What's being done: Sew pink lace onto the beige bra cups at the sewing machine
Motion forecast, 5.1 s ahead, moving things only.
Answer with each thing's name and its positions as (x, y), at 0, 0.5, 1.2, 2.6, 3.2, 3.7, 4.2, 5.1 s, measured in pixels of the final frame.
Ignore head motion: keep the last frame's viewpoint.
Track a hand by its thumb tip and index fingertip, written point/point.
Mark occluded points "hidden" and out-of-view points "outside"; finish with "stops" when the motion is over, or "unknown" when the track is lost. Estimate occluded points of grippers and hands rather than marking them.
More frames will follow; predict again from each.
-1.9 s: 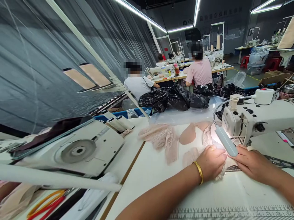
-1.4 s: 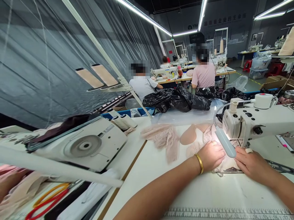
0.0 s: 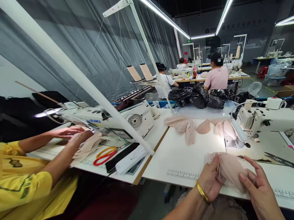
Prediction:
bra cup covered in pink lace: (229, 170) (232, 172) (234, 172) (236, 155) (235, 155) (237, 160) (235, 164) (235, 157)
left hand: (221, 156)/(227, 156) (223, 157)/(226, 158) (232, 158)/(234, 155) (229, 162)/(231, 160) (229, 161)/(232, 159) (228, 159)/(228, 160) (226, 156)/(228, 159) (225, 147)/(224, 151)
right hand: (241, 173)/(243, 157) (248, 168)/(246, 160) (245, 174)/(243, 163) (246, 149)/(238, 151) unknown

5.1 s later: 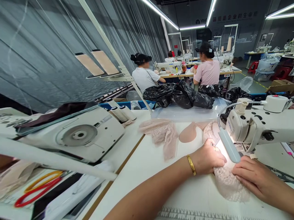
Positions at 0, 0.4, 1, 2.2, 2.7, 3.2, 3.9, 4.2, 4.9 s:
bra cup covered in pink lace: (228, 175) (231, 171) (232, 163) (231, 165) (230, 163) (232, 162) (232, 163) (233, 168) (226, 162)
left hand: (215, 161)/(214, 167) (217, 158)/(220, 164) (227, 159)/(226, 160) unknown
right hand: (238, 178)/(232, 178) (240, 167)/(235, 168) (241, 158)/(238, 156) (243, 161)/(231, 158) (241, 159)/(228, 152) (242, 159)/(232, 155) (243, 158)/(239, 158) (243, 168)/(235, 170) (238, 163)/(233, 166)

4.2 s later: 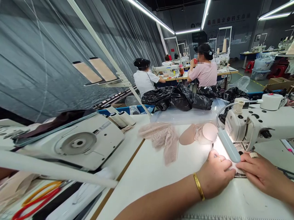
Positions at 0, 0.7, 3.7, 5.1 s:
bra cup covered in pink lace: (234, 167) (228, 161) outside (156, 170)
left hand: (228, 171)/(229, 172) (220, 157)/(224, 160) outside (208, 168)/(205, 155)
right hand: (244, 167)/(236, 169) (240, 163)/(235, 166) unknown

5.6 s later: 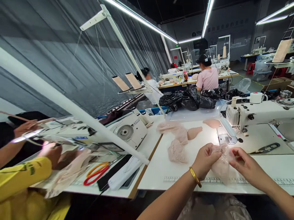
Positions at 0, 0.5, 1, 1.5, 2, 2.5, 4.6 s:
pink lace piece: (221, 161) (224, 167) (225, 164) (221, 168) (215, 150) (223, 150) (226, 144)
beige bra cup: (194, 132) (196, 131) (198, 128) (221, 154) hidden hidden hidden
left hand: (224, 153)/(214, 155) (202, 139)/(201, 133) (196, 127)/(199, 130) (228, 168)/(230, 149) (212, 159)/(208, 156) (222, 151)/(218, 154) (223, 140)/(225, 138)
right hand: (231, 157)/(232, 157) (232, 147)/(234, 158) (231, 147)/(229, 155) (225, 159)/(228, 166) (227, 154)/(220, 154) (235, 149)/(226, 151) (235, 146)/(230, 145)

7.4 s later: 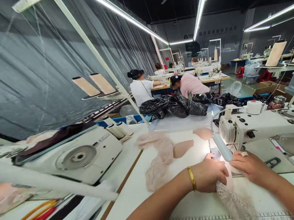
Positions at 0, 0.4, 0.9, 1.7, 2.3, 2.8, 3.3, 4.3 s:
pink lace piece: (231, 193) (232, 191) (231, 188) (230, 176) (232, 169) (232, 164) (223, 164) (227, 163)
left hand: (222, 189)/(221, 190) (221, 185)/(222, 186) (219, 181)/(221, 183) (212, 165)/(216, 171) (219, 161)/(220, 165) unknown

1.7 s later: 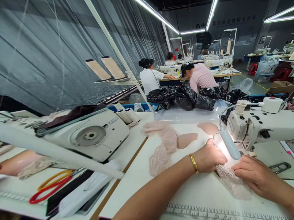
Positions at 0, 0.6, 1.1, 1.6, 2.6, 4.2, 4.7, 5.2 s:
pink lace piece: (232, 174) (234, 167) (235, 162) (225, 161) (230, 160) (229, 162) (226, 160) (230, 164)
left hand: (214, 161)/(218, 167) (221, 157)/(223, 162) unknown
right hand: (241, 174)/(234, 180) (245, 164)/(235, 164) (246, 156)/(239, 154) (231, 168)/(225, 157) (244, 157)/(229, 149) (244, 161)/(235, 156) unknown

